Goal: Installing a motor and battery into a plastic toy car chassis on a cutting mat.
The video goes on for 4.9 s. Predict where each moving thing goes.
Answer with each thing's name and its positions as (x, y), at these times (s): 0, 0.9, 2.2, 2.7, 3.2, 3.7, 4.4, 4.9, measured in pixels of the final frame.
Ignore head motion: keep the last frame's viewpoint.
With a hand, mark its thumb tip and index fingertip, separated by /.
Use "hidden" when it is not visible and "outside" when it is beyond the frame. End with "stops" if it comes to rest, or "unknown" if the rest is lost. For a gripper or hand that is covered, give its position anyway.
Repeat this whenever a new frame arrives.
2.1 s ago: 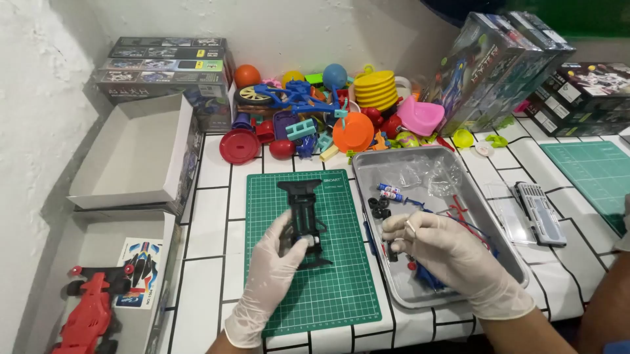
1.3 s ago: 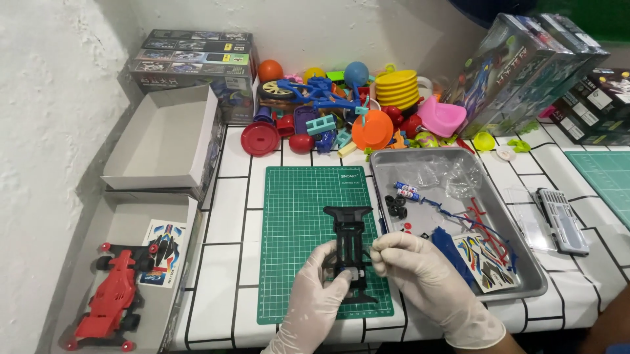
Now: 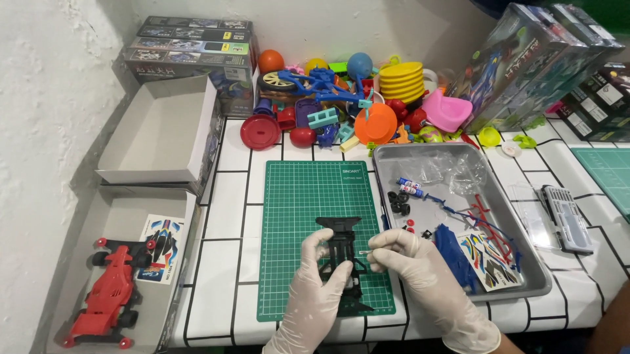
black toy car chassis: (344, 264) (350, 266) (354, 271) (354, 272) (353, 275) (353, 278) (346, 279) (329, 245)
left hand: (348, 265)/(333, 232) (350, 262)/(356, 266) (353, 273)/(345, 239) (351, 272)/(344, 238) (349, 260)/(351, 249) (347, 257)/(352, 260) (341, 254)/(345, 260) (324, 218)/(329, 226)
right hand: (374, 252)/(371, 248) (364, 261)/(365, 254) (365, 255)/(365, 251) (362, 255)/(363, 251) (359, 257)/(362, 254) (363, 262)/(362, 256) (356, 269)/(353, 254) (454, 226)/(461, 233)

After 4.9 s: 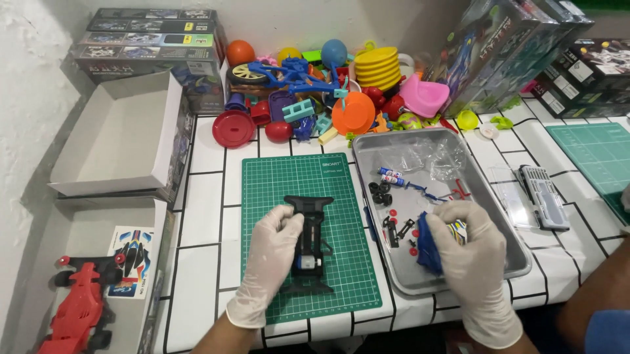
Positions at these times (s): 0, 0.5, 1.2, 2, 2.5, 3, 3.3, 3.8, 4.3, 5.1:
black toy car chassis: (309, 243) (316, 224) (318, 228) (317, 228) (315, 229) (315, 229) (316, 229) (350, 283) (362, 303) (368, 306)
tiny dark switch piece: hidden hidden hidden hidden hidden hidden hidden (392, 259) (387, 276) (377, 281)
black plastic cover piece: (392, 233) (392, 233) (393, 227) (408, 221) (391, 224) stops
left hand: (302, 216)/(308, 224) (311, 199)/(313, 208) (312, 207)/(317, 211) (310, 206)/(315, 210) (306, 206)/(310, 211) (306, 207)/(310, 212) (308, 205)/(309, 215) (340, 254)/(338, 268) (351, 272)/(352, 283) (357, 280)/(357, 284)
right hand: (433, 215)/(441, 222) (424, 223)/(421, 231) (395, 245)/(396, 218) (407, 232)/(407, 208) (425, 247)/(422, 241) (411, 242)/(419, 238) (420, 239)/(425, 238) (398, 265)/(400, 260) (394, 281)/(395, 278) (384, 283)/(381, 273)

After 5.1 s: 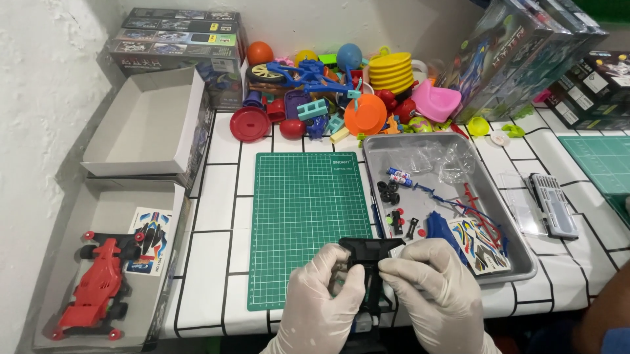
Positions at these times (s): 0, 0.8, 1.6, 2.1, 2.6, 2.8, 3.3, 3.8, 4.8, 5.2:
tiny dark switch piece: (379, 267) (373, 269) (376, 270) (393, 271) hidden hidden hidden (369, 274) (364, 268) (365, 268)
left hand: (360, 268)/(360, 272) (359, 272)/(358, 269) (361, 276)/(365, 270) (355, 271)/(356, 267) (358, 281)/(363, 269) (358, 282)/(365, 268) (355, 274)/(356, 268) (356, 274)/(361, 268) (349, 269)/(348, 254) (349, 268)/(352, 250)
right hand: (386, 270)/(384, 260) (380, 273)/(379, 263) (382, 278)/(383, 265) (397, 277)/(407, 261) (382, 290)/(381, 275) (379, 292)/(374, 276) (383, 288)/(375, 246) (375, 277)/(375, 267) (373, 278)/(370, 261) (372, 275)/(371, 262)

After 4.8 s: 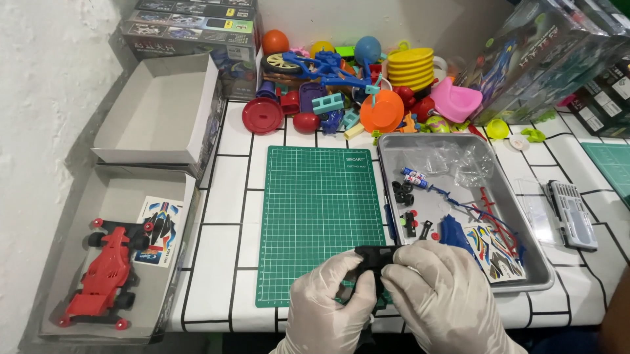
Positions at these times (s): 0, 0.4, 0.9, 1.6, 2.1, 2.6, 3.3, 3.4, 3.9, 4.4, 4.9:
black toy car chassis: (378, 295) (381, 294) (369, 289) (370, 291) (362, 294) (348, 283) (335, 273) (333, 271) (351, 283) stops
tiny dark switch piece: (382, 272) (382, 272) (387, 276) (395, 265) hidden hidden (371, 249) (375, 255) (360, 260) stops
left hand: (367, 273)/(367, 257) (368, 272)/(372, 253) (355, 264)/(356, 258) (357, 266)/(363, 261) (362, 269)/(373, 264) (348, 254)/(363, 250) (331, 244)/(339, 235) (327, 242)/(336, 232) (342, 259)/(342, 248) stops
right hand: (390, 282)/(389, 266) (390, 280)/(389, 267) (392, 281)/(393, 270) (401, 269)/(404, 266) (386, 278)/(378, 259) (369, 257)/(369, 248) (371, 254)/(372, 248) (376, 260)/(380, 255) (365, 262)/(365, 257) stops

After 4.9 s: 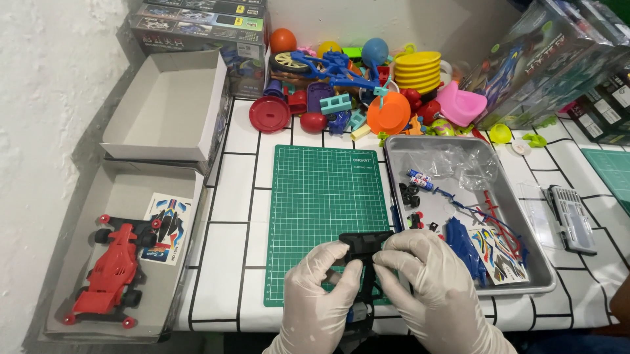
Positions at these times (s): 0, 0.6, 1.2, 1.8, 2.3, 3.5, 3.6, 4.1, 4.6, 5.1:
left hand: (357, 263)/(354, 251) (361, 257)/(363, 241) (365, 274)/(365, 263) (356, 267)/(349, 259) (356, 264)/(355, 252) (358, 254)/(360, 264) (354, 256)/(357, 256) (356, 260)/(355, 259) (355, 260)/(355, 261) (358, 263)/(357, 265)
right hand: (377, 260)/(379, 256) (376, 257)/(378, 249) (390, 278)/(388, 266) (403, 271)/(406, 259) (376, 273)/(379, 252) (384, 268)/(388, 231) (388, 270)/(411, 234) (374, 268)/(373, 265) (368, 272)/(379, 257) (375, 277)/(384, 229)

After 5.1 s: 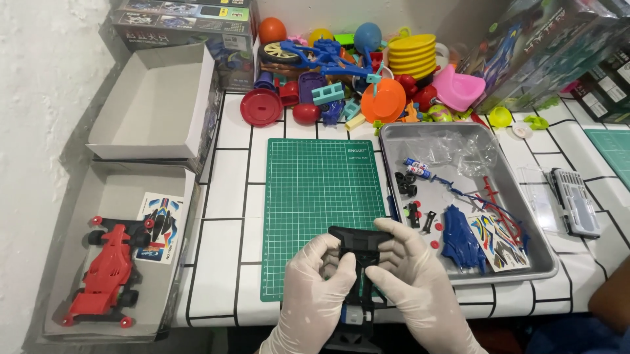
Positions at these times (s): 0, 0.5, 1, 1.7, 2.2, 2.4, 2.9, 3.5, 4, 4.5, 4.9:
black toy car chassis: (359, 283) (362, 285) (365, 281) (354, 278) (342, 268) (340, 260) (341, 254) (347, 252) (345, 259) (350, 264) (350, 266)
black plastic cover piece: (412, 215) (412, 215) (412, 215) (412, 215) (412, 215) (412, 215) (416, 217) (426, 213) (384, 238) (389, 242) (363, 251)
left hand: (352, 256)/(351, 258) (355, 257)/(355, 256) (359, 266)/(360, 244) (347, 251)/(356, 261) (332, 242)/(340, 250) (328, 236)/(336, 239) (325, 234)/(328, 227) (333, 233)/(332, 226) (330, 240)/(330, 231) (335, 247)/(333, 232) (338, 245)/(349, 243)
right hand: (369, 270)/(378, 220) (372, 271)/(388, 216) (373, 262)/(384, 214) (370, 266)/(379, 219) (413, 246)/(408, 220) (424, 234)/(422, 214) (413, 230)/(416, 215) (441, 231)/(435, 207) (398, 255)/(388, 235) (396, 256)/(391, 238) (376, 261)/(371, 240)

